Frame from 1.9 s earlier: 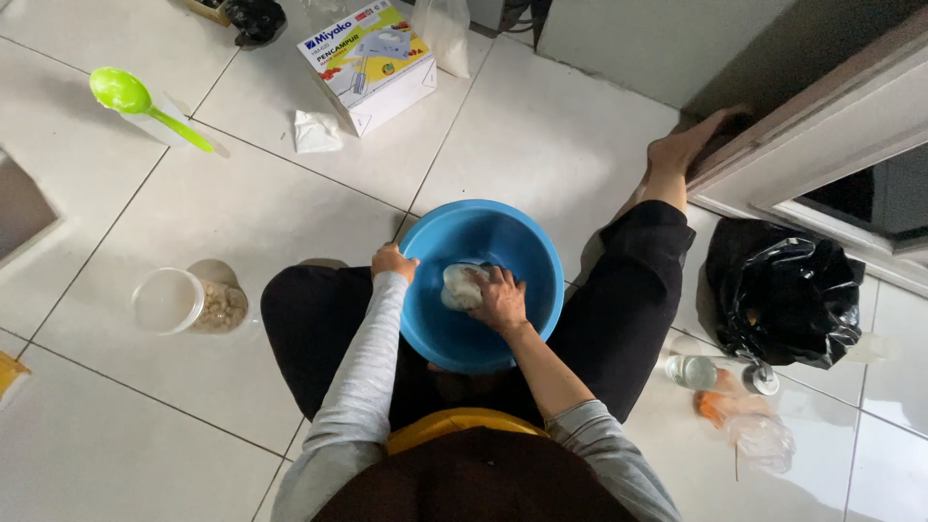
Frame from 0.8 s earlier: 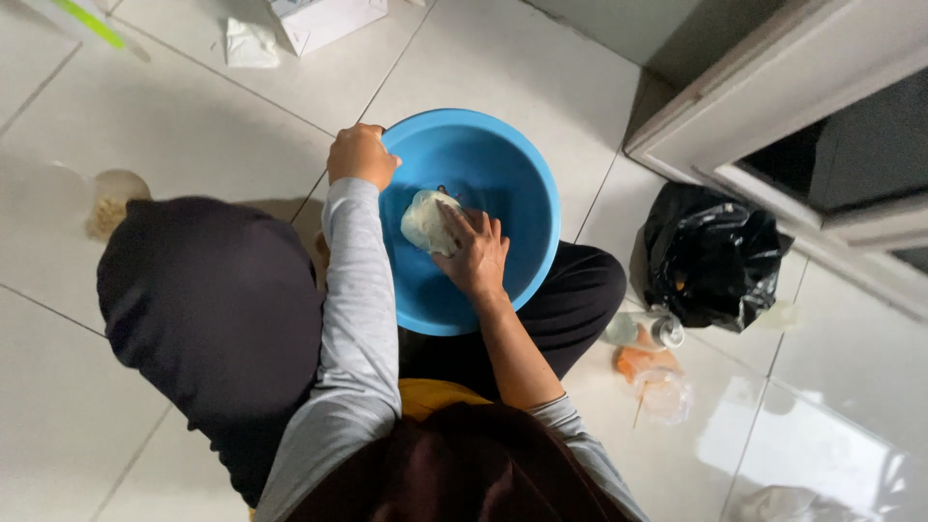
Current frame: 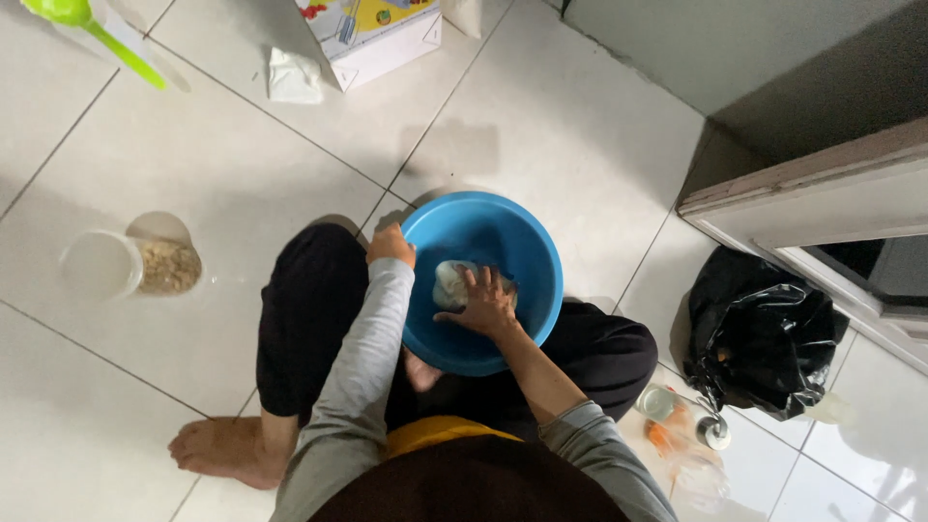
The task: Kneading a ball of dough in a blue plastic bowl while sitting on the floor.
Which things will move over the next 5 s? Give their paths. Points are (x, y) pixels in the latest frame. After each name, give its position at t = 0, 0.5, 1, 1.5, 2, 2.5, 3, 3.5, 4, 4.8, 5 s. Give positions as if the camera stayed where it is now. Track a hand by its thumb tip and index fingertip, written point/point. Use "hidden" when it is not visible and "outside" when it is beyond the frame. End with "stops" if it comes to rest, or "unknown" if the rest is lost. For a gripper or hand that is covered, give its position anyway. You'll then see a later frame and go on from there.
ball of pale dough: (460, 286) (471, 270) (458, 322) (464, 295) (456, 317) (483, 274) (467, 301) (452, 324) (453, 298) (469, 313) (469, 270)
right hand: (434, 313)/(464, 267) (451, 250)/(476, 239) (452, 327)/(464, 327) (455, 277)/(450, 268) (436, 335)/(450, 298) (476, 294)/(490, 266) (476, 243)/(478, 242) (434, 347)/(431, 323) (429, 273)/(465, 271) (460, 324)/(464, 299) (457, 301)/(450, 284)

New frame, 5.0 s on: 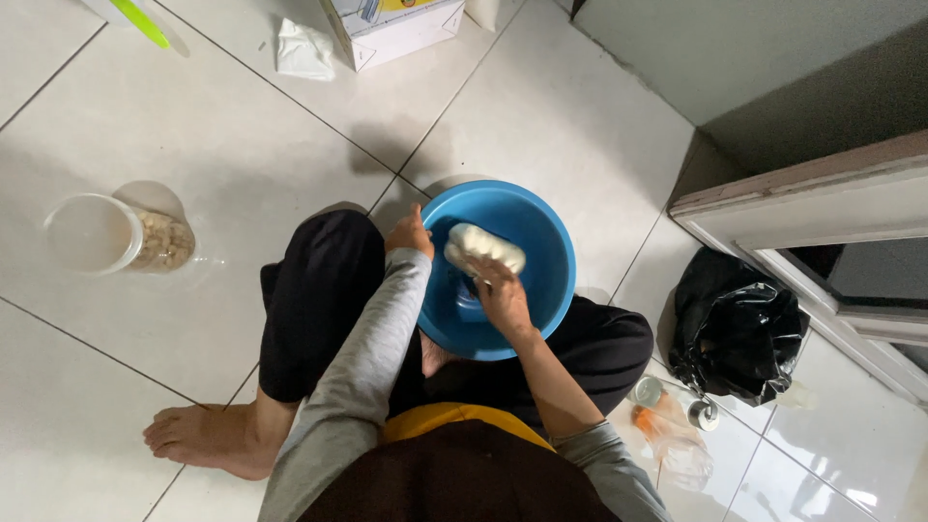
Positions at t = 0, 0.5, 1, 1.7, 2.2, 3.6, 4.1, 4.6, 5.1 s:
ball of pale dough: (483, 252) (469, 276) (458, 303) (461, 267) (451, 302) (444, 297) (453, 273) (459, 286) (508, 230)
right hand: (473, 280)/(468, 262) (491, 216)/(492, 227) (448, 324)/(443, 302) (452, 225)/(467, 241) (456, 328)/(455, 288) (437, 309)/(434, 289) (439, 255)/(450, 245) (445, 275)/(455, 263) (487, 250)/(492, 237)

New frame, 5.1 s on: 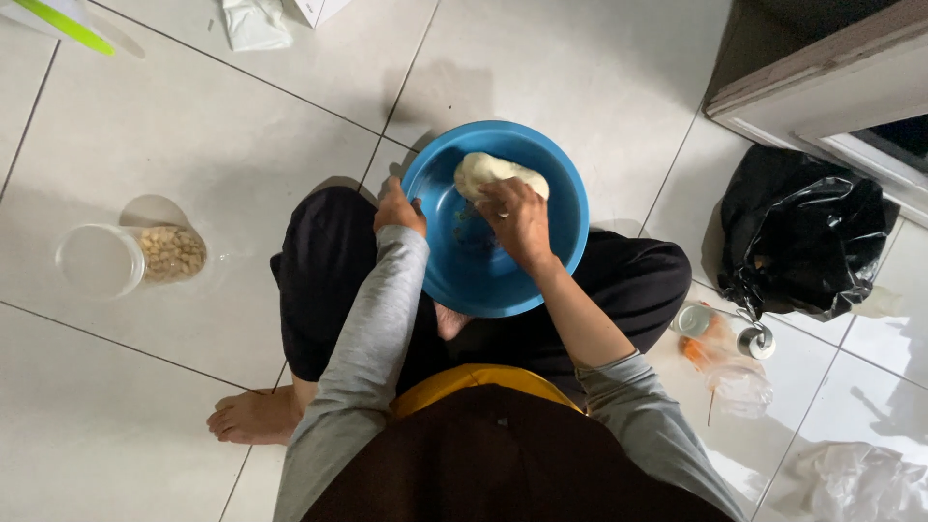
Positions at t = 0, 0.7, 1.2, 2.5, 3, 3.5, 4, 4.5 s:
ball of pale dough: (496, 178) (471, 213) (466, 264) (495, 181) (473, 210) (462, 248) (458, 234) (466, 245)
left hand: (416, 201)/(398, 185) (427, 186)/(407, 161) (427, 182)/(409, 162) (424, 184)/(407, 165) (423, 185)/(407, 170) (424, 184)/(403, 165) stops
right hand: (477, 206)/(480, 190) (449, 176)/(462, 177) (453, 283)/(475, 246) (464, 215)/(478, 193) (480, 180)/(481, 174) (473, 264)/(471, 241) (436, 240)/(468, 185) (448, 250)/(459, 215)

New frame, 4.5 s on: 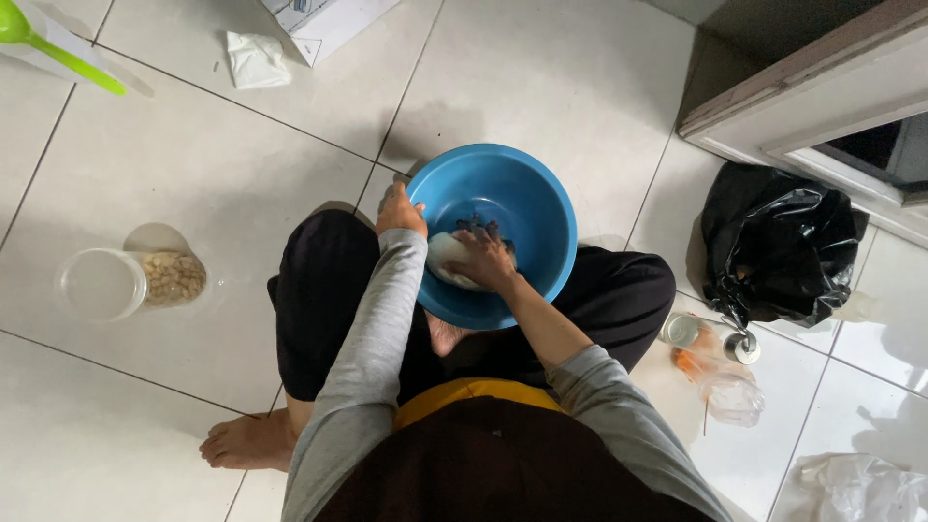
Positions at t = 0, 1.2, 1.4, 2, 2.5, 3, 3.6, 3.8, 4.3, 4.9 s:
blue plastic bowl: (486, 236) (490, 241) (490, 243) (490, 242) (490, 241) (486, 247) (486, 252) stops
ball of pale dough: (460, 260) (479, 248) (480, 251) (471, 254) (469, 256) (463, 245) (466, 242) (470, 250) (478, 277) (475, 280)
left hand: (421, 204)/(398, 184) (420, 210)/(400, 195) (420, 211)/(401, 196) (420, 209)/(403, 196) (426, 208)/(402, 196) (423, 213)/(395, 202) (418, 216)/(397, 200) (422, 218)/(401, 200) (423, 220)/(404, 205) (421, 221)/(405, 212)
right hand: (442, 264)/(452, 232) (485, 284)/(514, 250) (488, 246)/(521, 260) (451, 247)/(462, 234) (426, 270)/(436, 240) (427, 236)/(441, 226) (437, 203)/(444, 210) (437, 209)/(464, 214) (479, 290)/(468, 272) (479, 285)/(481, 273)

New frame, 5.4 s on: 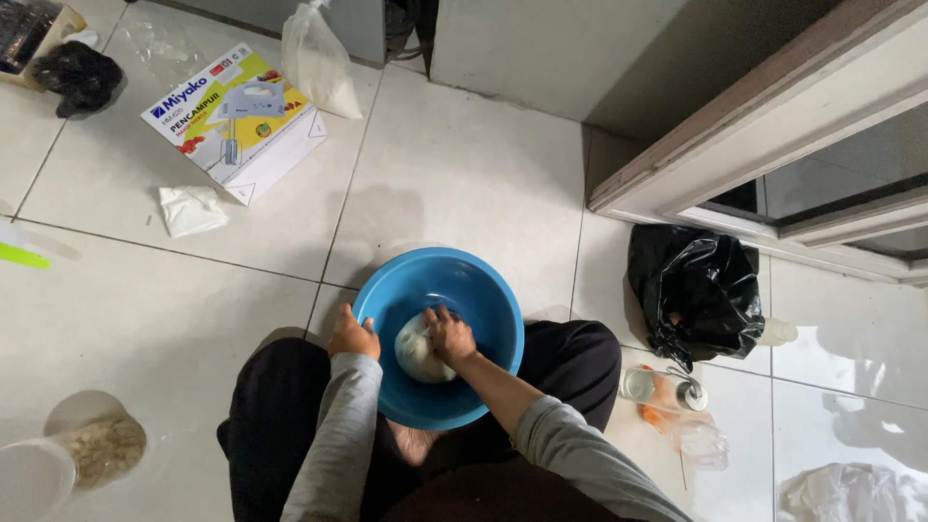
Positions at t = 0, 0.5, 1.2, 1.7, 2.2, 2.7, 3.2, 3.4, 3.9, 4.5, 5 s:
ball of pale dough: (428, 347) (433, 348) (440, 347) (438, 359) (438, 380) (437, 362) (417, 329) (412, 343) (417, 359) (396, 351) (393, 360)
left hand: (370, 320)/(348, 310) (369, 315)/(348, 304) (369, 316)/(352, 306) (365, 319)/(343, 305) (360, 317)/(343, 306) (358, 316)/(341, 304) (348, 318)/(334, 301) (353, 318)/(336, 304) (372, 316)/(345, 312) (363, 313)/(346, 310) (361, 310)/(346, 304)
right hand: (435, 345)/(427, 311) (441, 336)/(436, 328) (387, 335)/(391, 327) (399, 387)/(408, 359) (413, 388)/(419, 361) (423, 345)/(435, 333) (455, 303)/(450, 301) (421, 319)/(430, 333) (404, 377)/(429, 360) (367, 350)/(397, 343) (422, 393)/(416, 386)

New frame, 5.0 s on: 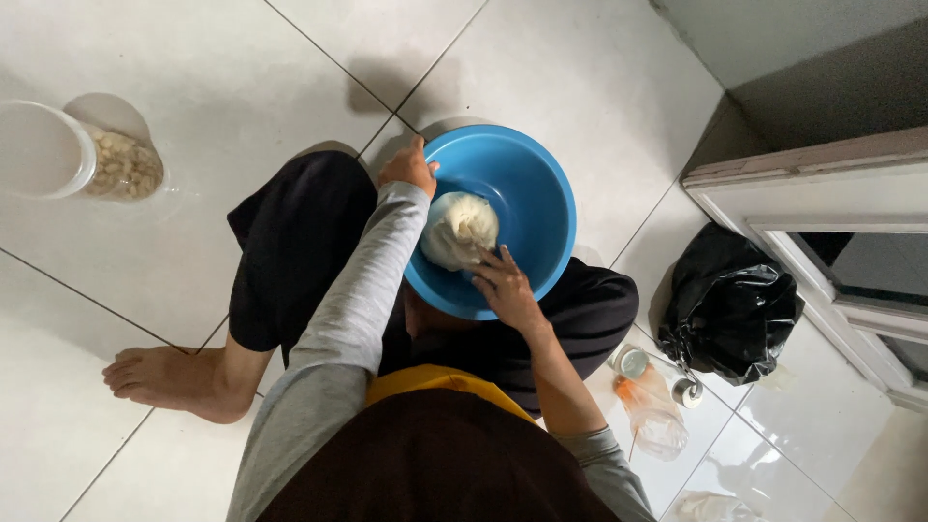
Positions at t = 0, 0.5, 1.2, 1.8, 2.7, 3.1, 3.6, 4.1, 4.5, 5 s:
ball of pale dough: (460, 231) (456, 230) (464, 262) (464, 252) (465, 227) (467, 216) (470, 245) (476, 266) (498, 240) (484, 213)
right hand: (473, 275)/(469, 266) (427, 183)/(444, 200) (444, 267)/(458, 246) (432, 271)/(435, 240) (436, 210)/(431, 192) (442, 178)/(450, 186) (428, 231)/(446, 222) (447, 282)/(461, 258) (534, 229)/(540, 226) (436, 221)/(450, 207)

